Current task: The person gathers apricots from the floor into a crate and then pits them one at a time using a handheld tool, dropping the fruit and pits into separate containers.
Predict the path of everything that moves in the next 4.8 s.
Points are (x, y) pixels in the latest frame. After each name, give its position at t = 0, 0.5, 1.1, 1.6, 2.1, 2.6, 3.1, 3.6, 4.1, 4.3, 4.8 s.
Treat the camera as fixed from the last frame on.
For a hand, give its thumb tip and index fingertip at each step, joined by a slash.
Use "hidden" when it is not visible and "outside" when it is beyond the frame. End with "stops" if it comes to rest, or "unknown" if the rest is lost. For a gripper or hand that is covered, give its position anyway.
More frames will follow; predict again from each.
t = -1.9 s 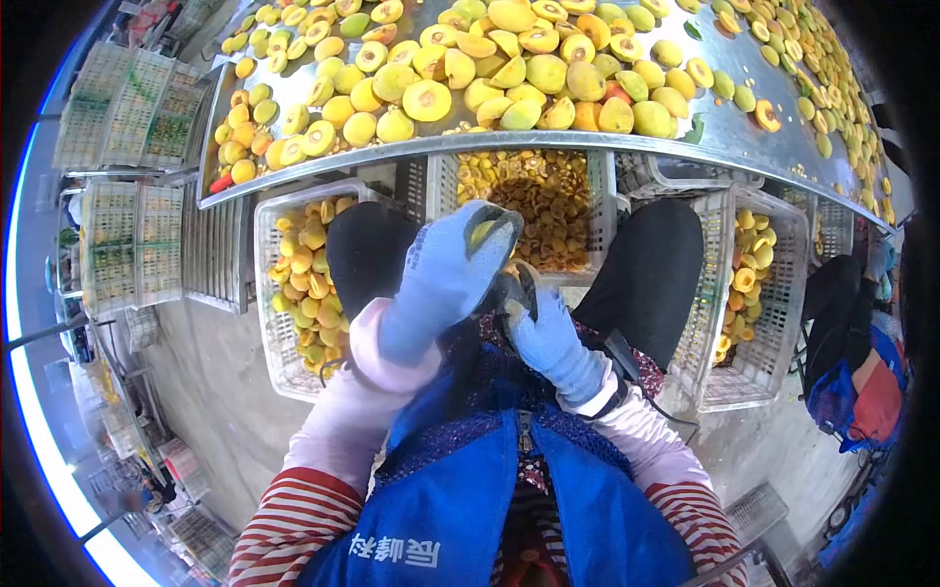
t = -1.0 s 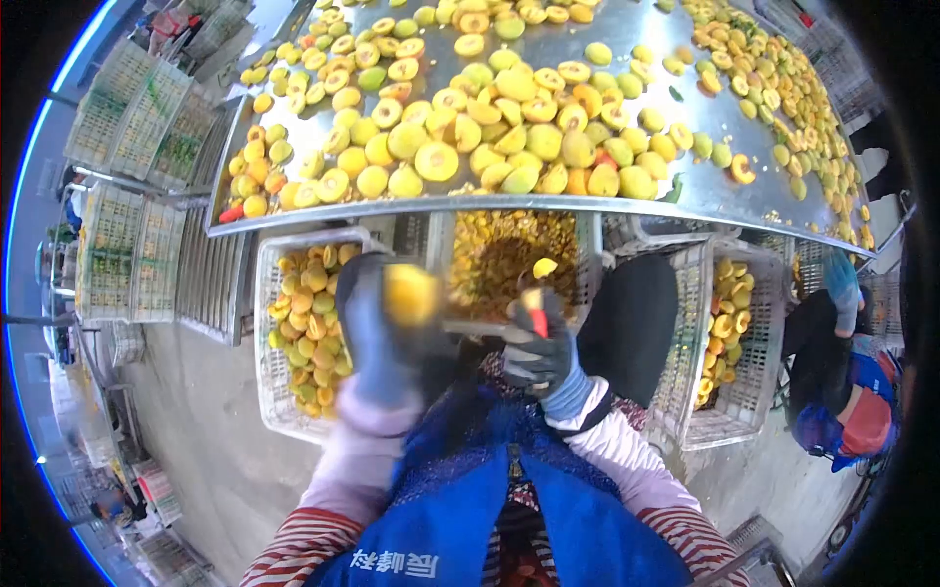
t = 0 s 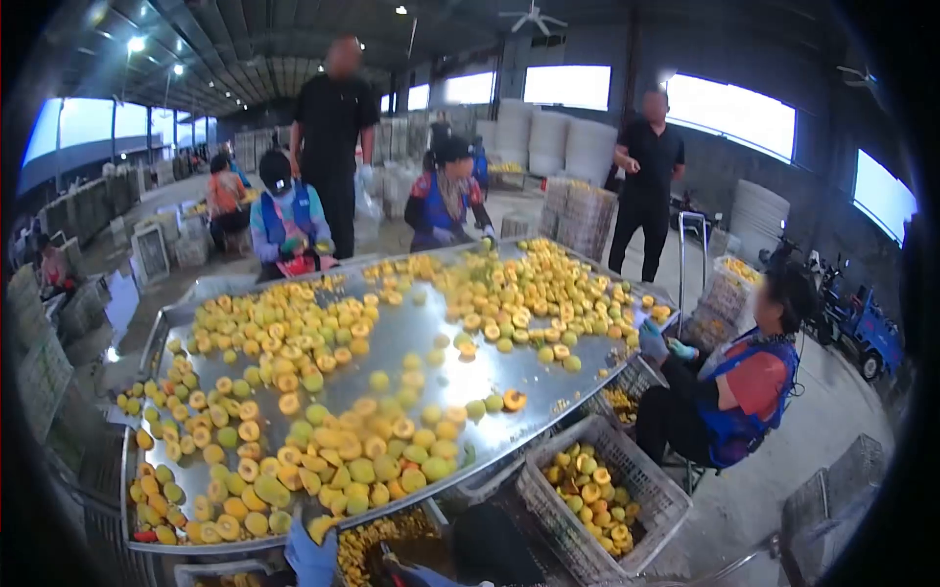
red-handled pitting tool: (397, 572) (391, 583) outside outside outside (385, 562) (372, 572) (391, 577) outside outside (397, 584)
large yellow apricot half: (322, 528) (364, 578) (358, 578) (359, 580) (241, 583) hidden hidden hidden hidden hidden hidden
yellow apricot half: (280, 521) (280, 521) (280, 521) (280, 521) (280, 521) (297, 513) (348, 561) (345, 568) (363, 570) (367, 569) (359, 565)
left hand: (331, 533)/(298, 509) (351, 566)/(360, 561) (345, 571)/(354, 561) (368, 579)/(364, 566) (242, 584)/(226, 575) (300, 512)/(296, 501) (341, 552)/(339, 542) (326, 559)/(333, 549) (349, 564)/(352, 556) (360, 563)/(362, 558) (360, 562)/(358, 551)
right hand: (395, 557)/(379, 561) (389, 586)/(388, 565) outside/(391, 582) outside (397, 576)/outside (382, 545)/(371, 558) (375, 583)/(369, 557) outside/(380, 572) outside/(384, 569) outside/(390, 569) outside/(388, 572)

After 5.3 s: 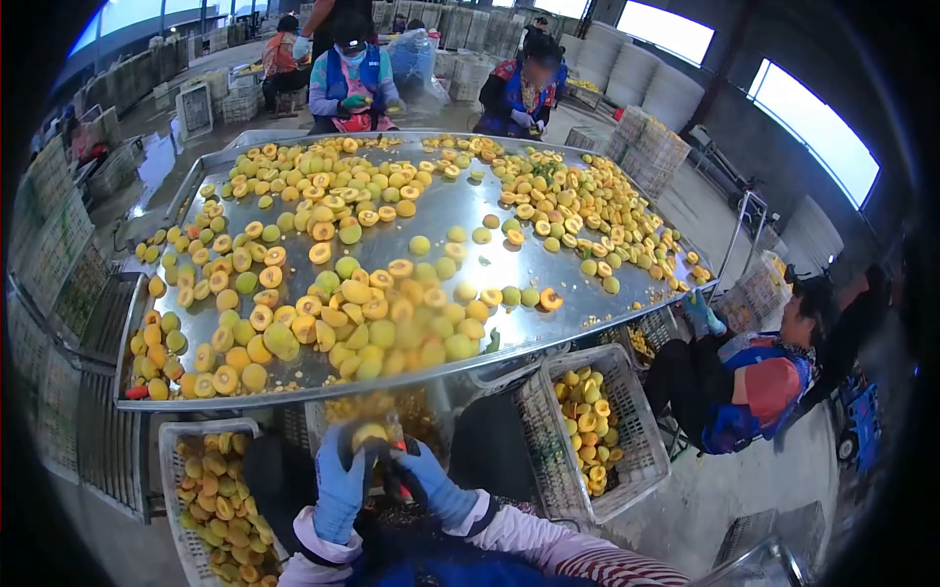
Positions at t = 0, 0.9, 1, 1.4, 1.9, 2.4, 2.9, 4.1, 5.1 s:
red-handled pitting tool: (401, 467) (383, 467) (384, 473) (391, 481) (390, 506) (392, 479) (397, 446) (398, 448) (382, 436)
yellow apricot half: (369, 437) (361, 455) (362, 460) (371, 469) (360, 464) (264, 467) hidden hidden hidden
yellow-green apricot half: (279, 339) (279, 339) (279, 339) (279, 339) (279, 339) (279, 339) (299, 349) (303, 351) (352, 419)
left hand: (366, 443)/(360, 423) (356, 437)/(360, 434) (359, 441)/(363, 438) (368, 451)/(372, 448) (378, 457)/(380, 452) (241, 455)/(248, 442) (293, 337)/(278, 320) (207, 375)/(191, 361) (354, 414)/(355, 400)
right hand: (385, 451)/(378, 443) (383, 487)/(381, 446) (385, 492)/(385, 453) (391, 500)/(391, 460) (390, 484)/(377, 502) (392, 457)/(378, 474) (401, 426)/(385, 448) (388, 455)/(385, 442) (373, 452)/(380, 428)

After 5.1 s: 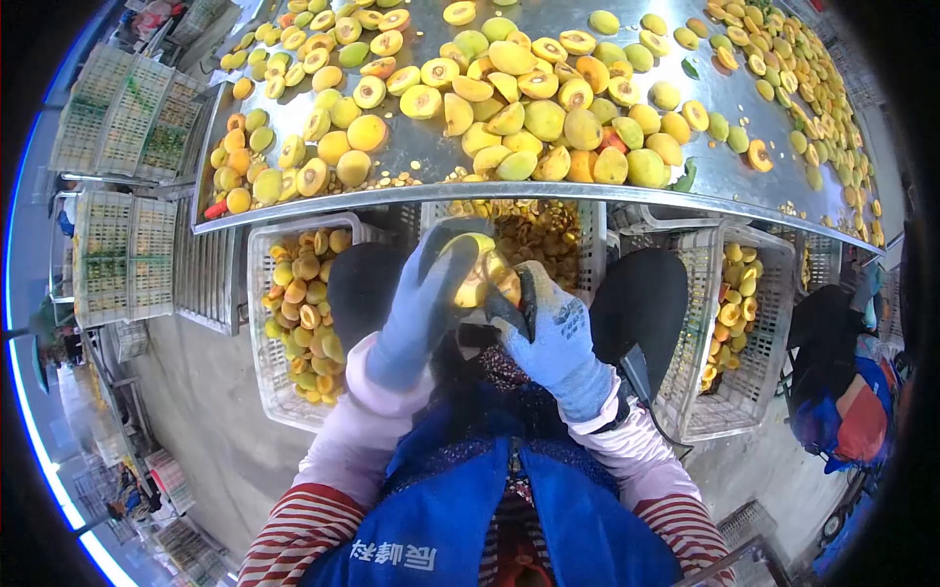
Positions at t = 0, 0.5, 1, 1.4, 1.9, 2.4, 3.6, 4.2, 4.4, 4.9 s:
red-handled pitting tool: (513, 293) (510, 328) (509, 332) (509, 336) (509, 340) (526, 339) (499, 353) (489, 394) (494, 389) (507, 337)
yellow-green apricot half: (470, 269) (479, 309) (499, 325) (545, 334) (462, 324) (484, 355) (468, 328) (470, 334) (460, 340) hidden
left hand: (474, 260)/(482, 232) (494, 308)/(496, 273) (493, 300)/(505, 294) (554, 360)/(557, 270) (455, 301)/(466, 279) (486, 343)/(498, 319) (468, 317)/(478, 295) (486, 326)/(501, 310) (447, 300)/(479, 300) (400, 171)/(368, 139)
right hand: (493, 316)/(513, 280) (500, 352)/(519, 300) (492, 368)/(485, 342) (537, 372)/(575, 313) (498, 361)/(519, 310) (503, 377)/(505, 318) (484, 376)/(499, 332) (499, 350)/(474, 400) (506, 344)/(484, 392) (517, 299)/(491, 330)

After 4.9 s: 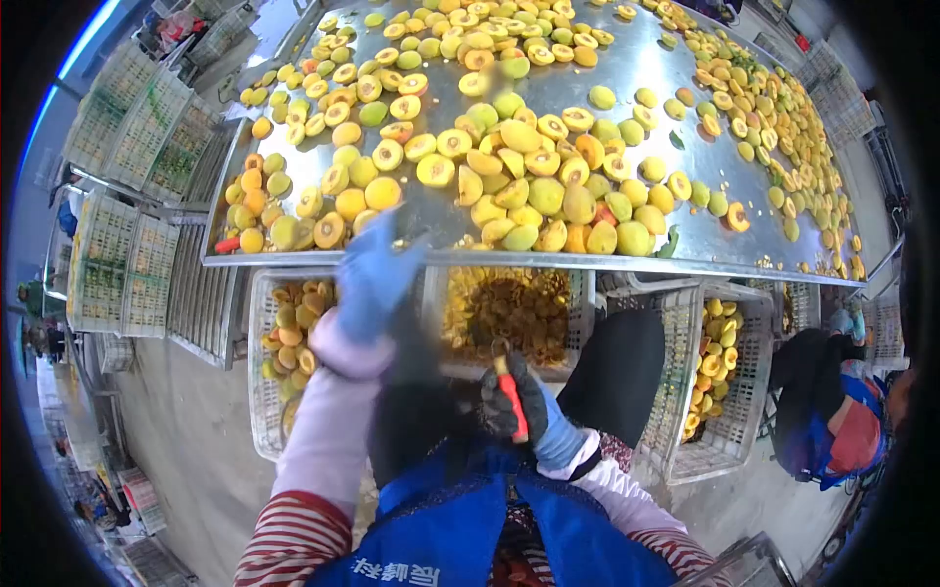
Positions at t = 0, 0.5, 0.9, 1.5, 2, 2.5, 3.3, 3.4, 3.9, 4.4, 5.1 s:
red-handled pitting tool: (508, 389) (553, 375) (534, 375) (509, 388) (503, 393) (500, 427) (492, 419) (494, 418) (521, 431) (496, 394) (499, 356)
yellow apricot half: hidden (512, 282) (502, 347) (487, 372) (486, 366) (488, 370) (477, 385) (478, 384) (429, 367) hidden hidden
yellow apricot half: (367, 229) (367, 229) (367, 229) (367, 229) (367, 229) (367, 229) (367, 229) (367, 229) (367, 229) (369, 224) (477, 330)
left hand: (423, 239)/(396, 207) (497, 309)/(522, 268) (498, 343)/(494, 309) (485, 350)/(492, 336) (502, 363)/(505, 347) (510, 370)/(504, 356) (472, 365)/(487, 360) (470, 361)/(487, 357) (417, 350)/(427, 333) (378, 237)/(354, 220) (459, 309)/(481, 298)
right hand: (518, 356)/(494, 382) (574, 324)/(536, 341) (522, 358)/(517, 338) (504, 408)/(519, 367) (494, 410)/(504, 376) (503, 397)/(485, 412) (497, 393)/(476, 416) (500, 396)/(472, 408) (537, 396)/(505, 434) (503, 367)/(477, 379) (490, 378)/(507, 330)

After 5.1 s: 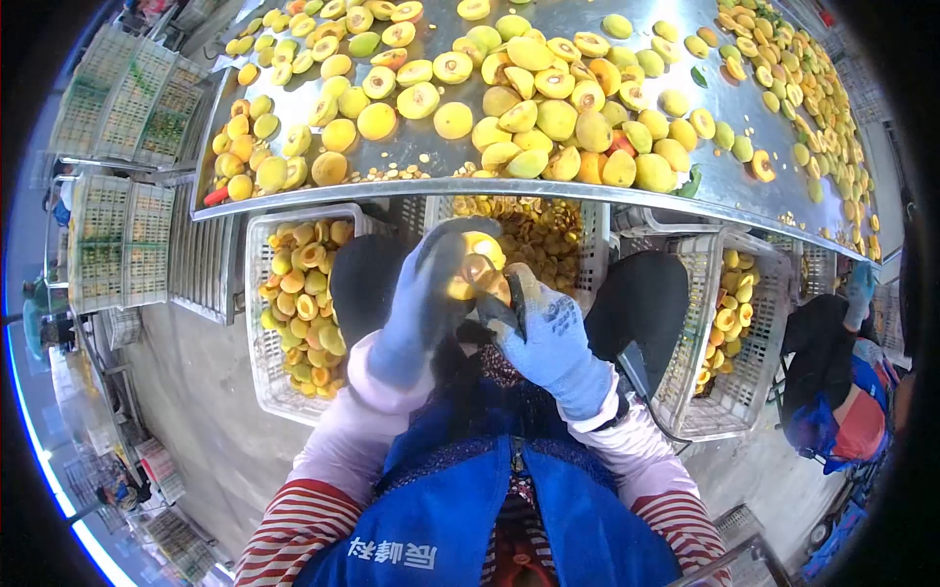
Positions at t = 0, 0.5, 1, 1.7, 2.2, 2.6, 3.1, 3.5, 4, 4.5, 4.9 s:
red-handled pitting tool: (502, 296) (498, 330) (499, 336) (499, 346) (495, 355) (496, 362) (501, 378) (503, 375) (511, 384) (518, 345) (530, 318)
yellow apricot half: (476, 266) (478, 304) (477, 311) (484, 309) (487, 317) (487, 319) (491, 327) (493, 333) (497, 343) hidden hidden
left hand: (452, 240)/(481, 228) (474, 286)/(477, 271) (482, 294)/(486, 284) (500, 301)/(496, 288) (499, 306)/(494, 297) (501, 311)/(498, 300) (504, 315)/(507, 309) (501, 305)/(508, 310) (477, 298)/(502, 312) (321, 233)/(307, 215) (505, 138)/(473, 118)
right hand: (492, 322)/(512, 266) (483, 356)/(506, 307) (486, 360)/(509, 314) (494, 357)/(479, 341) (491, 361)/(482, 347) (491, 362)/(480, 356) (516, 346)/(488, 385) (512, 336)/(493, 380) (519, 346)/(501, 397) (530, 316)/(507, 336) (543, 298)/(516, 313)

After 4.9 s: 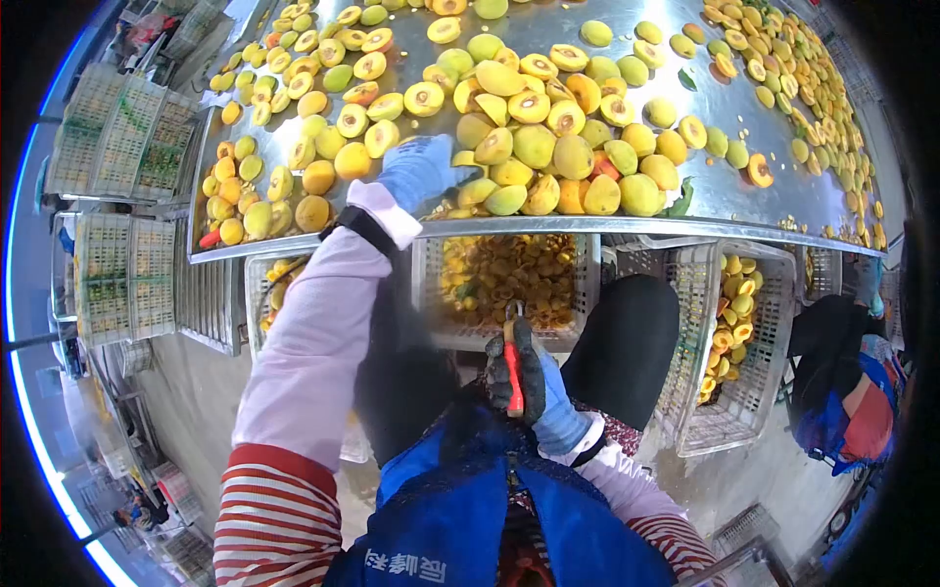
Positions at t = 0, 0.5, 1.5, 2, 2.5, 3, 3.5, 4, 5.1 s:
red-handled pitting tool: (511, 360) (527, 350) (517, 355) (526, 340) (529, 361) (481, 391) (484, 394) (472, 442) (527, 331)
yellow apricot half: hidden (458, 149) (493, 364) (458, 371) (443, 347) (458, 377) (463, 387) (470, 389) hidden
yellow apricot half: hidden hidden (448, 177) (448, 177) (448, 177) (448, 177) (448, 177) (448, 177) (481, 260)
left hand: (478, 175)/(446, 154) (467, 152)/(457, 148) (487, 377)/(483, 335) (460, 369)/(457, 342) (411, 323)/(437, 312) (439, 351)/(464, 337) (456, 366)/(471, 355) (466, 373)/(487, 369) (498, 250)/(484, 227)
right hand: (524, 339)/(498, 354) (538, 324)/(515, 332) (498, 362)/(493, 333) (507, 353)/(503, 333) (522, 357)/(522, 333) (471, 413)/(492, 370) (475, 422)/(497, 372) (482, 409)/(455, 446) (523, 340)/(519, 318)

